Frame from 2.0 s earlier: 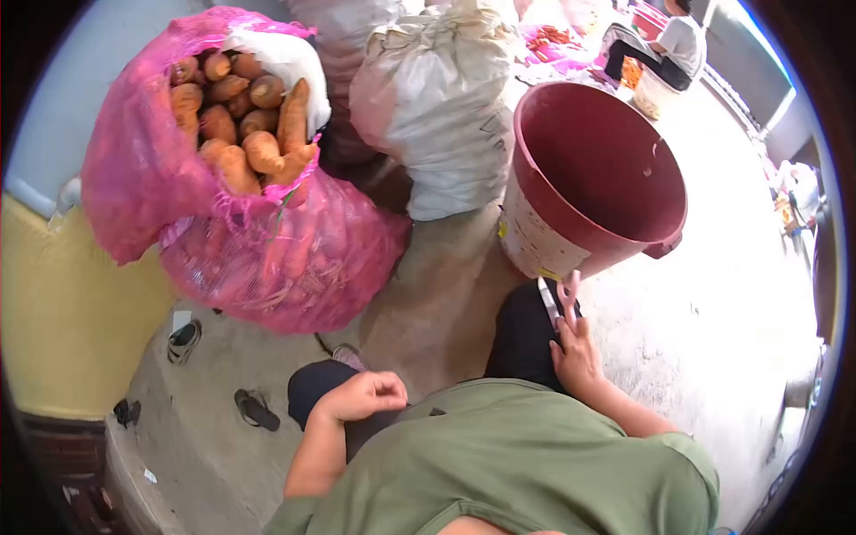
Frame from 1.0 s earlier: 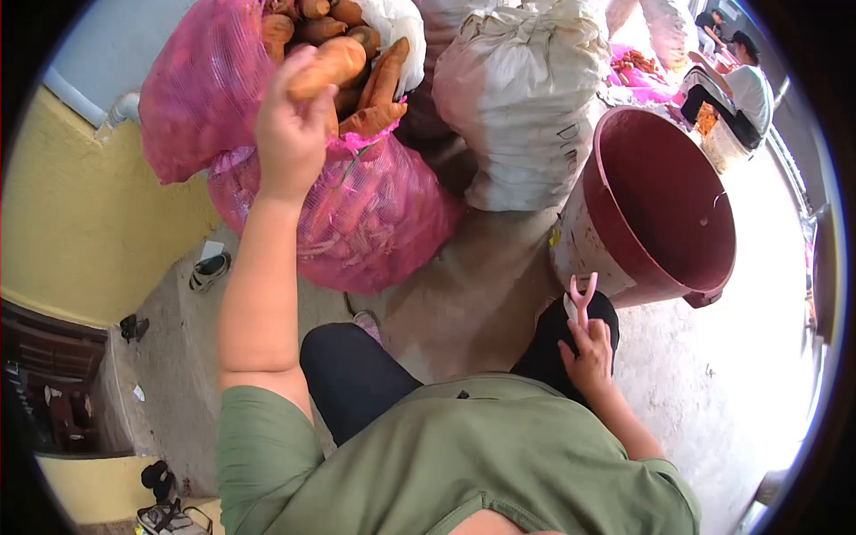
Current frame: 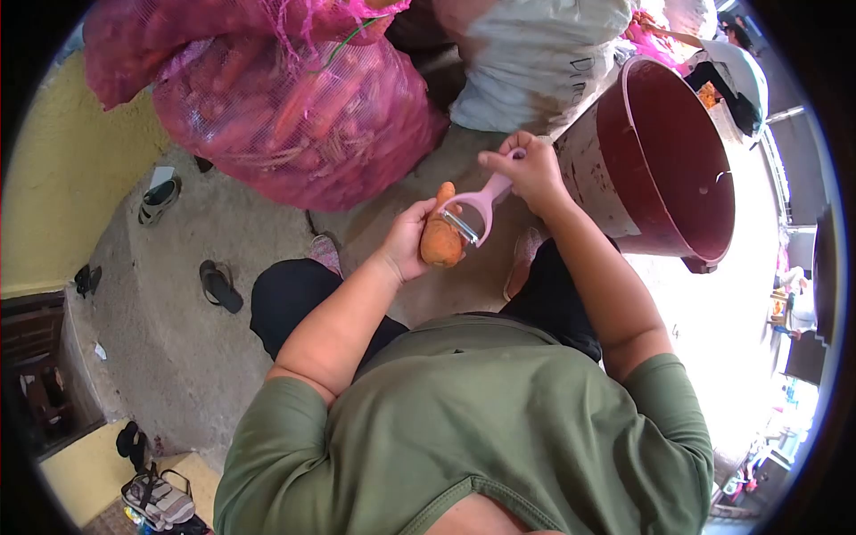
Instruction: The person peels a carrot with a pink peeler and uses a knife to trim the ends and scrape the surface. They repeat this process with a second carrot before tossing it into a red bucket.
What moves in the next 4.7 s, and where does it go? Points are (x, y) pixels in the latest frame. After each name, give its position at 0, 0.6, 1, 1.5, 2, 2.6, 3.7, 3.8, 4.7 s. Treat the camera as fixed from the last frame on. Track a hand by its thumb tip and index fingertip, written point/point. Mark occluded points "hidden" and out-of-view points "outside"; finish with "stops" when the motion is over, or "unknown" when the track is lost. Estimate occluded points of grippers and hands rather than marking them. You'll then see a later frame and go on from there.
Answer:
long tapered carrot: (443, 230) (445, 241) (458, 254) (454, 253) (453, 256) (453, 267) (455, 266) (459, 270) (460, 275)
pink peeler: (483, 201) (477, 229) (523, 182) (520, 177) (498, 207) (487, 219) (500, 218) (483, 265) (488, 254)
left hand: (432, 192)/(461, 204) (436, 210)/(460, 221) (448, 226)/(471, 242) (445, 232)/(470, 246) (450, 230)/(470, 240) (451, 236)/(474, 246) (455, 233)/(475, 243) (460, 231)/(480, 243) (463, 236)/(484, 249)
right hand: (485, 156)/(500, 157) (471, 166)/(494, 179) (539, 137)/(553, 149) (538, 137)/(550, 145) (514, 157)/(527, 165) (496, 167)/(510, 174) (514, 164)/(527, 172) (480, 204)/(494, 201) (491, 190)/(505, 195)

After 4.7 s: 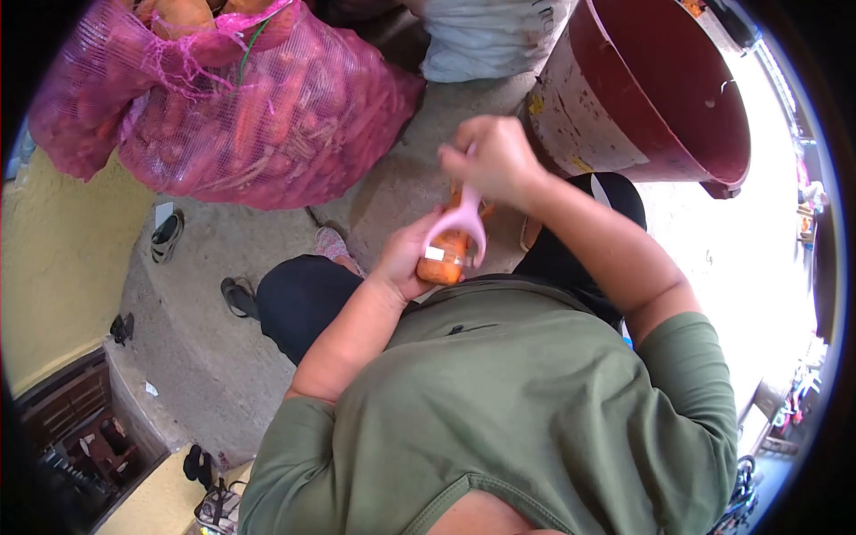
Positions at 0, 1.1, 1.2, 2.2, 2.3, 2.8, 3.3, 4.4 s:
pink peeler: (463, 221) (477, 179) (465, 231) (511, 134) (488, 174) (469, 231) (489, 170) (471, 236)
right hand: (448, 150)/(469, 151) (478, 118)/(497, 125) (459, 151)/(479, 150) (524, 90)/(537, 98) (492, 116)/(508, 124) (456, 163)/(477, 158) (493, 114)/(505, 124) (457, 172)/(473, 167)

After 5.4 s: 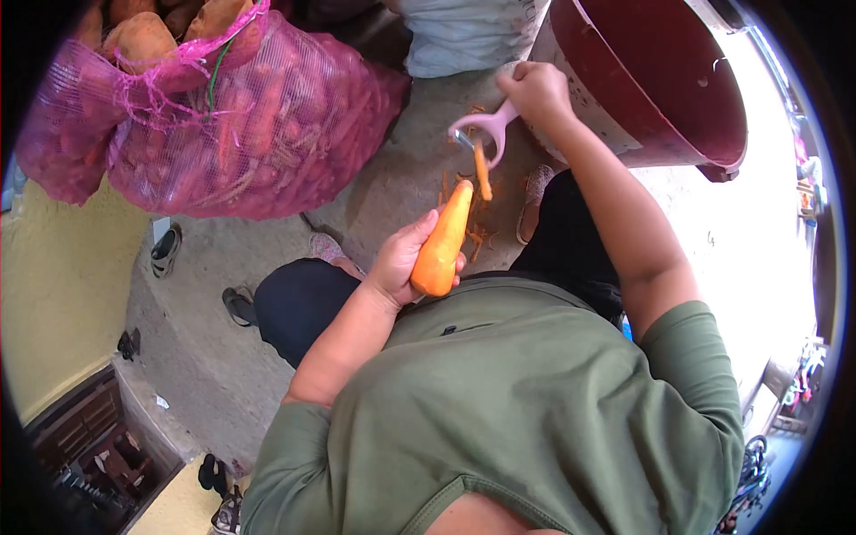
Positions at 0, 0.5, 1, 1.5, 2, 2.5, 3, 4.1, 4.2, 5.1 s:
long tapered carrot: (443, 242) (443, 244) (443, 239) (500, 227) (499, 262) (486, 229) (480, 228) (470, 220) (471, 221) (449, 205)
pink peeler: (491, 127) (479, 175) (585, 223) (618, 269) (542, 204) (539, 134) (527, 131) (512, 130) (505, 157) (473, 184)
black-handled knife: (602, 198) (602, 198) (602, 198) (602, 198) hidden hidden hidden hidden hidden (616, 232)
left hand: (426, 211)/(459, 221) (426, 210)/(461, 222) (423, 204)/(463, 203) (490, 195)/(519, 193) (484, 233)/(511, 239) (481, 210)/(496, 196) (488, 223)/(493, 201) (462, 203)/(479, 193) (463, 203)/(480, 193) (455, 217)/(463, 181)
right hand: (499, 78)/(513, 87) (476, 116)/(492, 119) (588, 152)/(610, 166) (642, 212)/(644, 225) (550, 138)/(565, 142) (561, 82)/(572, 97) (540, 77)/(558, 91) (527, 80)/(542, 94) (515, 94)/(530, 109) (620, 256)/(632, 240)

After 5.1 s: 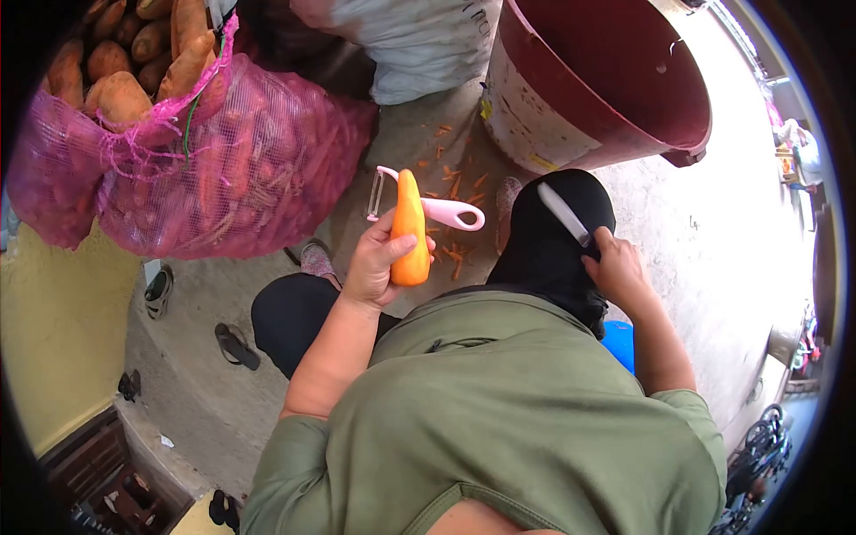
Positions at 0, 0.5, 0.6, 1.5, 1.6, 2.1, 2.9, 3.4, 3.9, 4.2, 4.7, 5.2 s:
long tapered carrot: (408, 230) (419, 247) (417, 248) (402, 241) (401, 242) (400, 240) (415, 242) (409, 232) (417, 232) (414, 235) (414, 225) (396, 238)
pink peeler: (428, 207) (412, 212) (410, 219) (432, 241) (431, 244) (430, 251) (429, 264) (387, 218) (427, 262) (411, 214) (389, 214) (419, 244)
black-handled knife: (580, 233) (447, 184) (439, 195) (420, 224) (416, 230) (417, 237) (428, 216) (431, 215) (441, 216) (442, 222) (409, 204) (451, 209)
left hand: (412, 241)/(420, 206) (430, 268)/(432, 229) (431, 267)/(434, 227) (391, 214)/(413, 214) (387, 214)/(412, 216) (388, 212)/(409, 215) (440, 263)/(429, 237) (431, 243)/(423, 227) (438, 253)/(431, 233) (439, 260)/(433, 241) (435, 236)/(423, 220) (415, 249)/(417, 227)
right hand: (587, 256)/(598, 239) (452, 192)/(450, 202) (434, 213)/(450, 212) (417, 265)/(437, 225) (412, 269)/(432, 229) (409, 268)/(428, 235) (427, 269)/(442, 231) (417, 247)/(452, 230) (424, 251)/(454, 224) (426, 249)/(456, 227) (409, 231)/(443, 226) (440, 179)/(448, 222)

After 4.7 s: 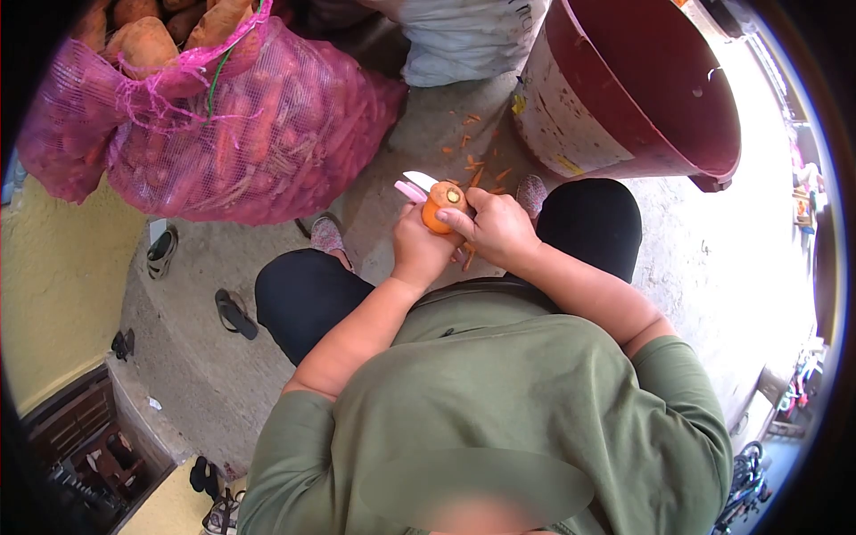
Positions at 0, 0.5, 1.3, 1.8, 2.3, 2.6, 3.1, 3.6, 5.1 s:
long tapered carrot: (441, 211) (423, 222) (428, 227) (432, 212) (436, 212) (493, 155) hidden hidden hidden
pink peeler: (417, 197) (446, 231) (451, 244) (457, 245) (425, 207) (419, 200) (456, 181) (490, 161) (415, 176)
black-handled knife: (440, 189) (484, 199) (450, 202) (446, 200) (473, 179) (481, 174) (495, 165) (511, 155) (472, 186)
left hand: (462, 225)/(451, 207) (442, 236)/(445, 213) (450, 243)/(458, 209) (461, 225)/(461, 208) (459, 222)/(454, 208) (445, 213)/(434, 204) (472, 209)/(458, 201) (160, 20)/(107, 46) (400, 204)/(434, 169)
right hand: (438, 217)/(472, 216) (477, 167)/(478, 213) (435, 220)/(460, 208) (437, 216)/(467, 208) (469, 160)/(463, 197) (490, 155)/(507, 128) (509, 179)/(508, 164) (496, 187)/(493, 184) (470, 193)/(457, 186)

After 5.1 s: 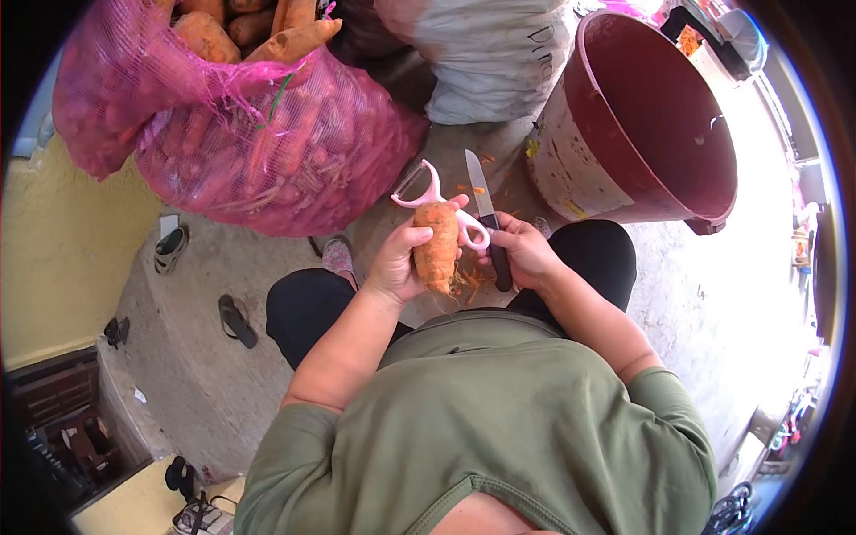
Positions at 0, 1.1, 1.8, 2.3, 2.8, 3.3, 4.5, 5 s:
short stubby carrot: (436, 243) (446, 248) (450, 252) (445, 220) (454, 253) (456, 258) (451, 249) (453, 257)
pink peeler: (443, 206) (499, 235) (492, 199) (491, 201) (485, 219) (478, 228) (470, 239) (481, 215)
black-handled knife: (488, 221) (526, 183) (521, 159) (515, 174) (508, 170) (496, 181) (487, 188) (500, 183)
left hand: (429, 228)/(459, 201) (436, 215)/(459, 222) (438, 216)/(465, 228) (421, 211)/(433, 205) (439, 223)/(467, 226) (437, 227)/(465, 234) (442, 217)/(473, 227) (438, 233)/(467, 241)
right hand: (486, 227)/(475, 220) (525, 185)/(513, 201) (518, 145)/(509, 161) (508, 161)/(504, 168) (491, 174)/(494, 180) (479, 185)/(484, 190) (469, 196)/(475, 203) (485, 176)/(491, 185)

